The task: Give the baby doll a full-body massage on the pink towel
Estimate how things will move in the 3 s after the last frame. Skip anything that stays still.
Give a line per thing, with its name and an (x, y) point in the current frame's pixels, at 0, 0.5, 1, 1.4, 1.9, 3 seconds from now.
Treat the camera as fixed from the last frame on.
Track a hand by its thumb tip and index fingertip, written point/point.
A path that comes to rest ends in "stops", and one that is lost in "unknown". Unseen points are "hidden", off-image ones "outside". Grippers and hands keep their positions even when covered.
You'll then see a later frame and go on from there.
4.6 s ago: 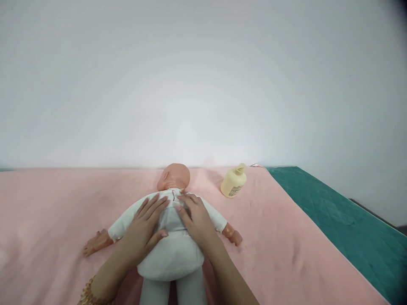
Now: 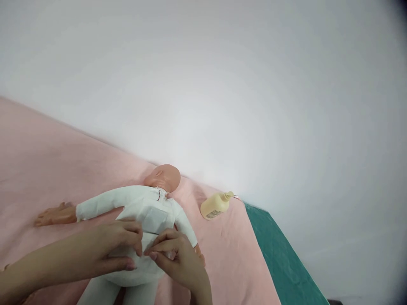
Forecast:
left hand: (127, 262)/(137, 265) (134, 257)/(137, 257) (136, 239)/(140, 245) (137, 214)/(145, 211) (143, 223)/(150, 208) (144, 221)/(154, 202)
right hand: (148, 254)/(139, 257) (144, 255)/(136, 260) (147, 242)/(137, 248) (160, 225)/(154, 221) (157, 223)/(156, 211) (157, 223)/(160, 204)

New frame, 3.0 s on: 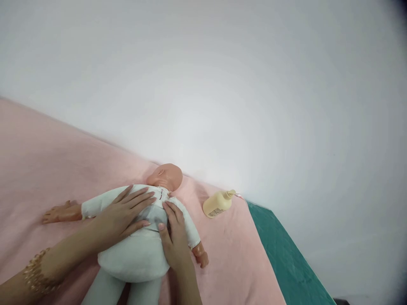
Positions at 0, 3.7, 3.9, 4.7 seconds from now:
right hand: (160, 222)/(163, 203) (150, 254)/(143, 255) (154, 246)/(148, 251) (158, 241)/(152, 232)

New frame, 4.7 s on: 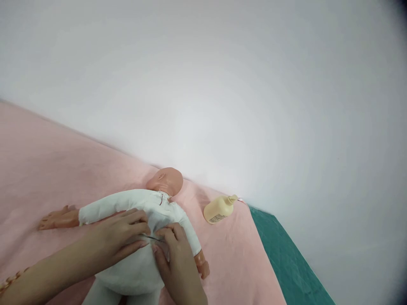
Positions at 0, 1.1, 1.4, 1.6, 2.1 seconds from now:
right hand: (157, 249)/(151, 240) (156, 236)/(162, 214) stops

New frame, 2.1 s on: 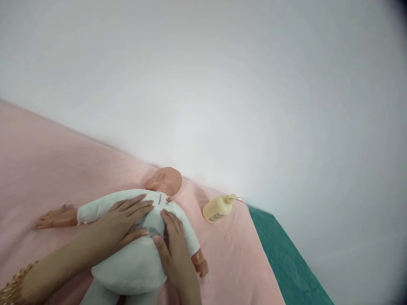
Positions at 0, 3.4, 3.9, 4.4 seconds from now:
right hand: (155, 235)/(161, 212) (155, 256)/(148, 250) (155, 256)/(149, 249) (162, 243)/(159, 228)

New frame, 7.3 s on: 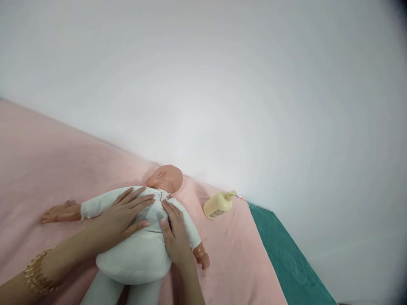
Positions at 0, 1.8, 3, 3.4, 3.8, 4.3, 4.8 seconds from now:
left hand: (147, 219)/(155, 202) (141, 270)/(134, 276) (143, 255)/(143, 259) (144, 246)/(145, 252) (145, 245)/(146, 248) (146, 243)/(145, 249) (149, 230)/(154, 233)
right hand: (161, 216)/(162, 202) (143, 272)/(138, 281) (150, 248)/(143, 257) (151, 246)/(143, 249) (153, 244)/(146, 248) (153, 244)/(147, 246) (158, 236)/(150, 228)

